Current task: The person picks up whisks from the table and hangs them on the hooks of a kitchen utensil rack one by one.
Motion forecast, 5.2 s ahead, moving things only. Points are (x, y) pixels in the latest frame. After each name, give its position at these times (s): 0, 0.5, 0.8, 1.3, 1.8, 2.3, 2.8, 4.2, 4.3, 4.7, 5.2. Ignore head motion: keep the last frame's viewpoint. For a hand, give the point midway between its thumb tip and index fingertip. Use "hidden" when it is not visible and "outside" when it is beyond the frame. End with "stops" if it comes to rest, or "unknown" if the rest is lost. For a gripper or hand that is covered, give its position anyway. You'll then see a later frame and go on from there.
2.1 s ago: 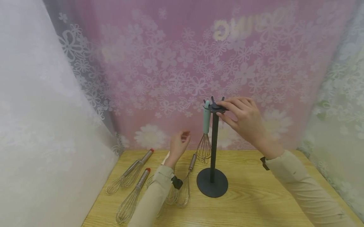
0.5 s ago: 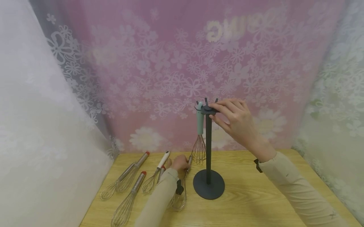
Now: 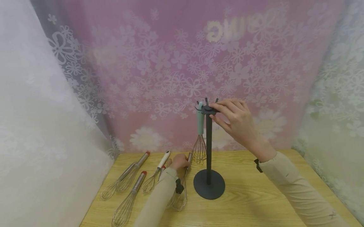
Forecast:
all-steel whisk with hanging loop: (185, 176) (184, 172) (183, 170) (182, 167) (182, 166) (181, 163) (182, 160) (185, 153) (185, 152) (187, 149) (190, 146)
left hand: (192, 166) (191, 158) (190, 155) (189, 152) (188, 149) (186, 146) (186, 144) (190, 138) (191, 137) (192, 134) (195, 130)

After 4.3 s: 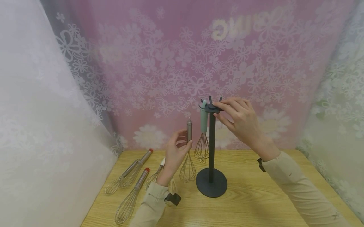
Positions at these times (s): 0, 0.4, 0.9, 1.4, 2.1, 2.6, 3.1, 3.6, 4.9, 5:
all-steel whisk with hanging loop: (188, 150) (191, 147) (193, 145) (194, 142) (196, 142) (201, 144) (203, 143) (204, 143) (203, 138) (203, 138)
left hand: (194, 136) (196, 132) (199, 128) (201, 125) (203, 127) (207, 128) (208, 128) (210, 129) (205, 127) (203, 126)

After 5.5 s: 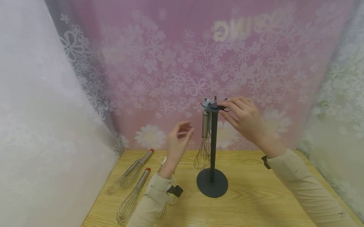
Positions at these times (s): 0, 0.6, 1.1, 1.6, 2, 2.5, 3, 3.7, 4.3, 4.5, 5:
wooden-handled whisk: (173, 181) (173, 181) (173, 181) (173, 181) (173, 181) (173, 181) (173, 181) (177, 172) (179, 172) (179, 172) (180, 168)
left hand: (197, 126) (184, 127) (180, 129) (178, 137) (177, 142) (177, 152) (176, 158) (181, 166) (184, 164) (184, 161) (184, 157)

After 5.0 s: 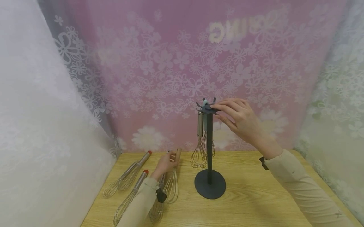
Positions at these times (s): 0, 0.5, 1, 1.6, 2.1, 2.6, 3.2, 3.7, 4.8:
wooden-handled whisk: (175, 172) (174, 168) (174, 164) (176, 164) (178, 162) (180, 160) (183, 158) (184, 157) (187, 150)
left hand: (181, 158) (181, 155) (180, 151) (183, 151) (184, 150) (185, 148) (188, 146) (190, 144) (193, 137)

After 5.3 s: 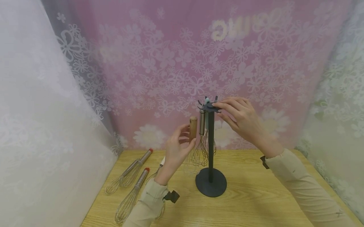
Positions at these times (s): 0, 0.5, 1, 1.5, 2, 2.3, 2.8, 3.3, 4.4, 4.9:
wooden-handled whisk: (192, 144) (193, 141) (193, 136) (194, 132) (198, 131) (199, 131) (196, 129) (196, 129) (193, 129) (193, 129)
left hand: (197, 132) (197, 129) (197, 125) (199, 120) (203, 119) (204, 119) (203, 119) (202, 119) (192, 118) (182, 123)

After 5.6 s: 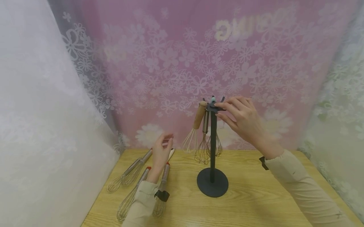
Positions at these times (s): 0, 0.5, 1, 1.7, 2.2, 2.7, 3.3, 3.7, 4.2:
steel whisk with red cap: (163, 189) (163, 189) (163, 189) (163, 189) (163, 189) (163, 189) (168, 185) (168, 184) (170, 180)
left hand: (177, 136) (173, 144) (171, 150) (169, 156) (169, 162) (168, 170) (171, 174) (171, 171) (174, 164)

